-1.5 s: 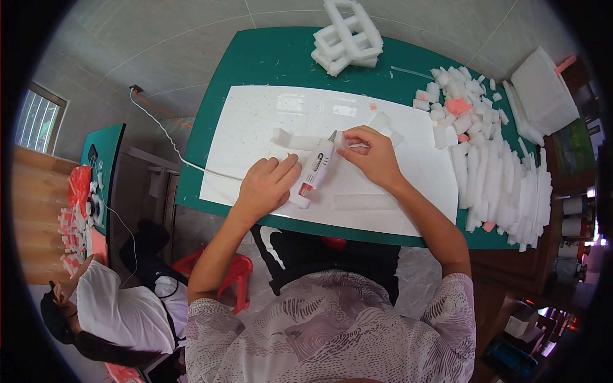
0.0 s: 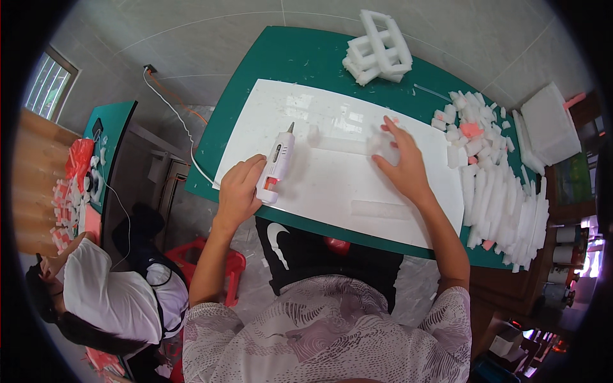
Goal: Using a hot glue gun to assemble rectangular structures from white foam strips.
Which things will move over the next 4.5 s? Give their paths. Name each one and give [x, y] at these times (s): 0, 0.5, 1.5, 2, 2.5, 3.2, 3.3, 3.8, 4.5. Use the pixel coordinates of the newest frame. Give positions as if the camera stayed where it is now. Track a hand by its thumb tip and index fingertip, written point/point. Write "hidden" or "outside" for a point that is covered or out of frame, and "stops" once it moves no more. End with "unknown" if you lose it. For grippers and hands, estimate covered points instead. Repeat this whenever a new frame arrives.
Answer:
white hot glue gun: [276, 167] [280, 167] [287, 163] [284, 159] [280, 159] [279, 160] [278, 161] [276, 157] [278, 149]
white foam frame with end blocks: [342, 145] [328, 141] stops
left hand: [267, 180]/[263, 160] [269, 181]/[272, 159] [277, 177]/[278, 155] [272, 171]/[275, 151] [267, 170]/[275, 153] [266, 172]/[275, 154] [266, 171]/[275, 154] [264, 170]/[272, 152] [263, 161]/[272, 144]
right hand: [375, 154]/[381, 121] [313, 147]/[320, 124] [313, 145]/[318, 131] stops

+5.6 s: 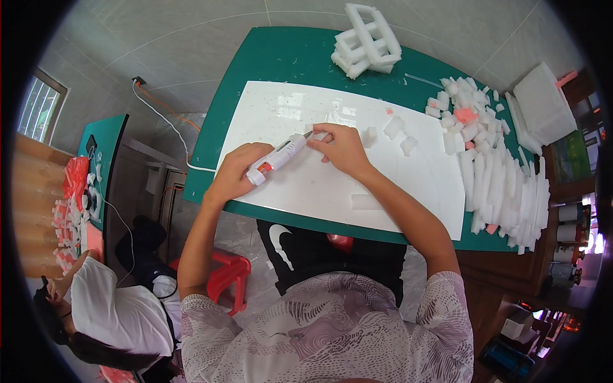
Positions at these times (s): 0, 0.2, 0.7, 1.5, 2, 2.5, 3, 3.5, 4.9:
white hot glue gun: [277, 159] [275, 162] [257, 152] stops
white foam frame with end blocks: [325, 137] [324, 137] [321, 137] [339, 139] stops
white foam strip: [366, 202] [366, 202] [366, 202] [385, 208] [354, 117] [345, 118] [335, 128] stops
left hand: [265, 172]/[270, 151] [264, 174]/[270, 154] [243, 168]/[245, 148] [347, 217]/[356, 196] [295, 153]/[285, 123] [303, 151]/[294, 123] [306, 141]/[299, 123] [307, 123]/[302, 126] [307, 119]/[298, 131]
right hand: [308, 143]/[311, 131] [308, 143]/[312, 131] [308, 143]/[312, 127] [408, 216]/[404, 198] [378, 133]/[375, 119] [375, 131]/[369, 119] [371, 135]/[365, 125] [370, 135]/[361, 128] [362, 128]/[356, 119]

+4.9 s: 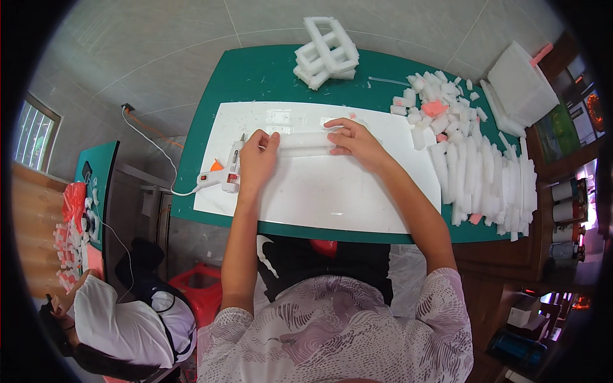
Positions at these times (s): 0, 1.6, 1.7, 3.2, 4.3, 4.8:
white foam frame with end blocks: [305, 149] [315, 162] [316, 162] [330, 209] [335, 208] [319, 163]
white foam strip: [305, 140] [314, 155] [315, 156] [331, 192] [334, 191] [313, 144]
left hand: [275, 134]/[269, 145] [277, 161]/[268, 147] [279, 164]/[270, 149] [297, 222]/[274, 178] [306, 227]/[293, 185] [295, 192]/[277, 154]
right hand: [328, 136]/[323, 127] [345, 149]/[350, 124] [348, 151]/[352, 127] [354, 215]/[362, 166] [365, 222]/[374, 166] [395, 201]/[396, 177]

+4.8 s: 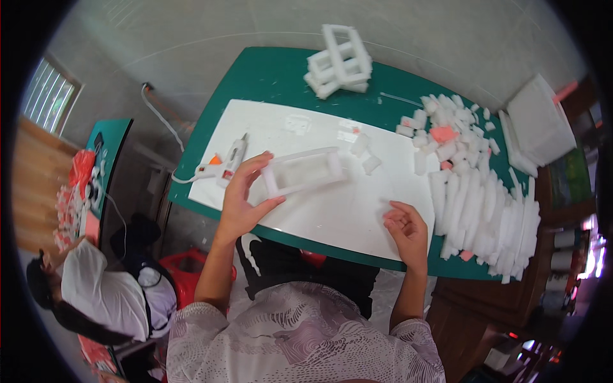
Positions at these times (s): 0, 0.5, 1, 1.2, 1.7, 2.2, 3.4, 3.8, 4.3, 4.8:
white foam frame with end blocks: [306, 176] [340, 39] [342, 46] stops
white foam strip: [303, 157] [337, 27] [339, 33] stops
pair of long white foam strips: hidden hidden hidden hidden [525, 210] [525, 210] [534, 217] [539, 207] [543, 212] [529, 214]
left hand: [281, 201]/[266, 162] [328, 46]/[311, 22] [318, 59]/[312, 34] [296, 63]/[287, 44] [275, 163]/[272, 149] [291, 187]/[291, 174] [288, 190]/[287, 177] stops
right hand: [382, 224]/[387, 200] [375, 239]/[373, 223] [428, 267]/[433, 253] [472, 264]/[482, 252] [519, 233]/[531, 225] [516, 230]/[528, 222] [532, 241]/[542, 231] [534, 240]/[543, 230] [538, 242]/[542, 234] [531, 243]/[535, 236]

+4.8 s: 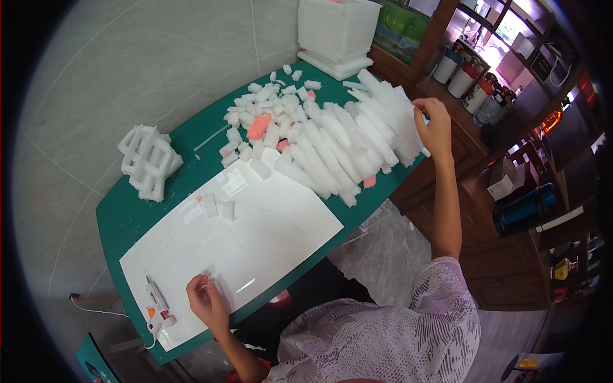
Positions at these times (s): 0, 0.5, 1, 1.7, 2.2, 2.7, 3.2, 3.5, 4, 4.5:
pair of long white foam strips: [390, 98] [390, 98] [383, 96] [393, 86] [238, 241] [232, 257] [234, 264] [236, 276] [240, 270] [240, 271]
left hand: [207, 281]/[199, 273] [208, 280]/[200, 272] [209, 280]/[201, 272] [207, 282]/[199, 275] [260, 246]/[220, 209] [233, 262]/[203, 236] [238, 271]/[213, 251] [238, 286]/[213, 268] [232, 284]/[219, 270] [233, 287]/[222, 276]
right hand: [415, 110]/[414, 102] [396, 131]/[397, 113] [396, 131]/[395, 114] [407, 108]/[409, 91] [296, 236]/[277, 216] [288, 251]/[274, 229] [287, 256]/[272, 235] [284, 255]/[268, 246] [282, 248]/[270, 236] [279, 251]/[268, 236]

